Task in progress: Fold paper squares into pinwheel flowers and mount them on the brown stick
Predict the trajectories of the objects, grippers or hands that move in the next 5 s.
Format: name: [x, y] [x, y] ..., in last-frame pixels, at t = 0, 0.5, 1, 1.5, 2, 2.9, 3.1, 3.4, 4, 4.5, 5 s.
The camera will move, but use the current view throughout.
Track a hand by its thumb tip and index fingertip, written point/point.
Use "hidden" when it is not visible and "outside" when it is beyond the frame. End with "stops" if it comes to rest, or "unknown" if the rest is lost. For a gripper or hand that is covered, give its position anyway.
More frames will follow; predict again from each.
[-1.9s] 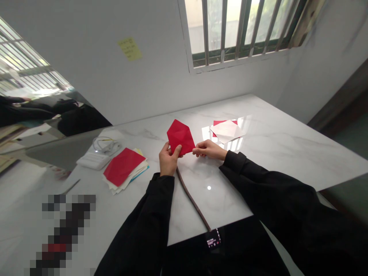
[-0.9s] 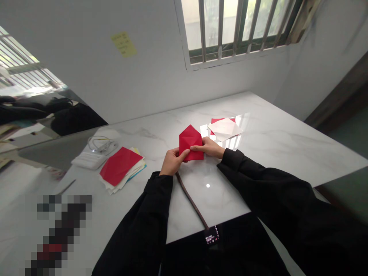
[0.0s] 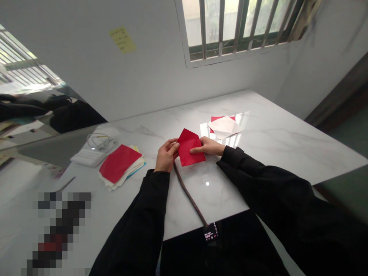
folded red paper pinwheel: [191, 148] [192, 156] [191, 159] [192, 161] [192, 160] [192, 160] [192, 160] [192, 160] [192, 136] [190, 139] [185, 140]
left hand: [182, 144]/[179, 141] [189, 153]/[189, 145] [189, 147]/[185, 141] [189, 147]/[186, 142] [190, 148]/[187, 138] [195, 152]/[190, 147] [196, 151]/[189, 148] [193, 148]/[189, 147] [191, 148]/[181, 137] [188, 144]/[186, 141] [181, 141]/[180, 139]
right hand: [189, 153]/[192, 152] [192, 160]/[194, 159] [191, 162]/[195, 161] [192, 166]/[196, 163] [191, 164]/[196, 162] [191, 163]/[196, 161] [191, 163]/[195, 161] [190, 161]/[196, 160] [189, 140]/[191, 140] [186, 141]/[189, 141] [187, 140]/[186, 142]

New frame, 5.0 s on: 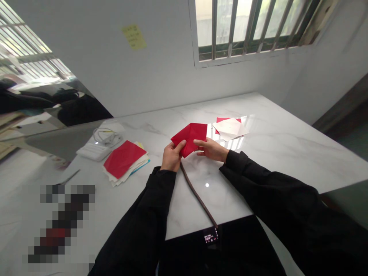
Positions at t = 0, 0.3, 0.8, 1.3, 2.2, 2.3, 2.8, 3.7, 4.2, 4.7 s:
folded red paper pinwheel: [190, 139] [191, 140] [189, 146] [190, 146] [192, 149] [191, 147] [182, 143] [183, 142] [170, 140] [168, 135]
left hand: [187, 140]/[186, 138] [187, 142]/[186, 139] [188, 144]/[187, 141] [189, 144]/[188, 141] [193, 146]/[190, 143] [192, 146]/[189, 142] [183, 141]/[179, 139] [184, 141]/[180, 138] [170, 139]/[166, 138] [168, 133]/[164, 133]
right hand: [193, 140]/[192, 142] [205, 125]/[199, 135] [193, 144]/[191, 141] [193, 147]/[189, 143] [197, 133]/[199, 143] [197, 133]/[198, 143] [191, 147]/[195, 154] [191, 146]/[196, 154] [201, 140]/[202, 145] [204, 144]/[203, 139]

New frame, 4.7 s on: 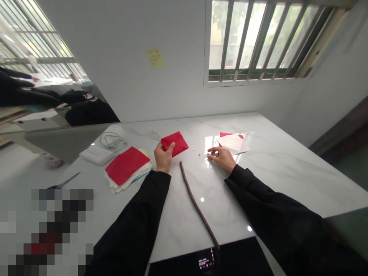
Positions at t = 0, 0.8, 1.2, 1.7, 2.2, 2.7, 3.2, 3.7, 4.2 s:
folded red paper pinwheel: [175, 144] [187, 150] [196, 157] [198, 157] stops
small metal thumbtack: [200, 155] [205, 155] [210, 148] [200, 157] stops
left hand: [175, 143]/[172, 142] [187, 148]/[185, 146] [197, 154]/[196, 151] [200, 156]/[199, 154] [199, 157]/[199, 153] [200, 156]/[199, 153] [200, 157]/[200, 153] stops
right hand: [208, 157]/[208, 152] [204, 154]/[205, 156] [212, 148]/[212, 151] [201, 157]/[202, 159] stops

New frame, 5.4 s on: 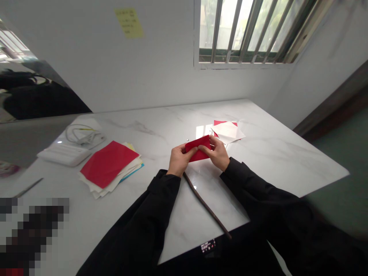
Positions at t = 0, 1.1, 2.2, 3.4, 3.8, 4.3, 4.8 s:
folded red paper pinwheel: [198, 149] [198, 151] [199, 145] [201, 146] [201, 149] [203, 153] [205, 156]
brown stick: [204, 203] [204, 203] [204, 203] [193, 195] [197, 198] [209, 192] [206, 194]
left hand: [200, 146]/[198, 145] [201, 147]/[197, 146] [183, 137]/[183, 138] [189, 149]/[186, 144] [193, 150]/[191, 145] [198, 154]/[196, 146] [203, 161]/[201, 151]
right hand: [198, 146]/[201, 142] [199, 147]/[202, 146] [200, 147]/[197, 142] [203, 147]/[196, 146] [204, 150]/[196, 148] [207, 153]/[199, 152] [205, 156]/[204, 153]

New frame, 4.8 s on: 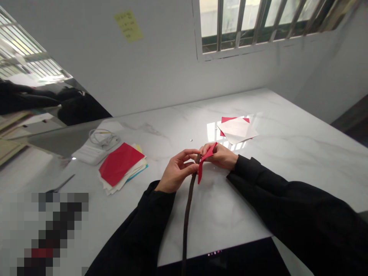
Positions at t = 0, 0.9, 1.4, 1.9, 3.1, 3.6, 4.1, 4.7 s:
folded red paper pinwheel: [205, 159] [202, 160] [198, 156] [196, 156] [189, 133] stops
brown stick: [187, 215] [188, 218] [188, 218] [186, 224] [204, 185] stops
left hand: [200, 166]/[200, 154] [197, 162]/[199, 153] [196, 159]/[196, 151] [193, 156]/[194, 150] [195, 155]/[191, 147] [197, 156]/[192, 146] [198, 157]/[192, 148] [198, 158]/[194, 149]
right hand: [203, 161]/[204, 157] [203, 161]/[200, 158] [199, 158]/[194, 153] [198, 156]/[194, 149] [190, 167]/[200, 170] [203, 139]/[204, 141] [206, 135]/[205, 149] [210, 133]/[207, 147]

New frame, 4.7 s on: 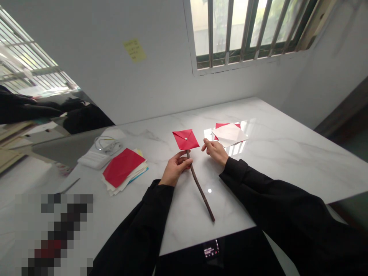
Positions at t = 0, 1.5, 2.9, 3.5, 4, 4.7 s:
right hand: [204, 137]/[202, 151] [204, 137]/[205, 154] [204, 138]/[202, 149] [202, 138]/[203, 154] [206, 136]/[203, 135] [206, 135]/[206, 149]

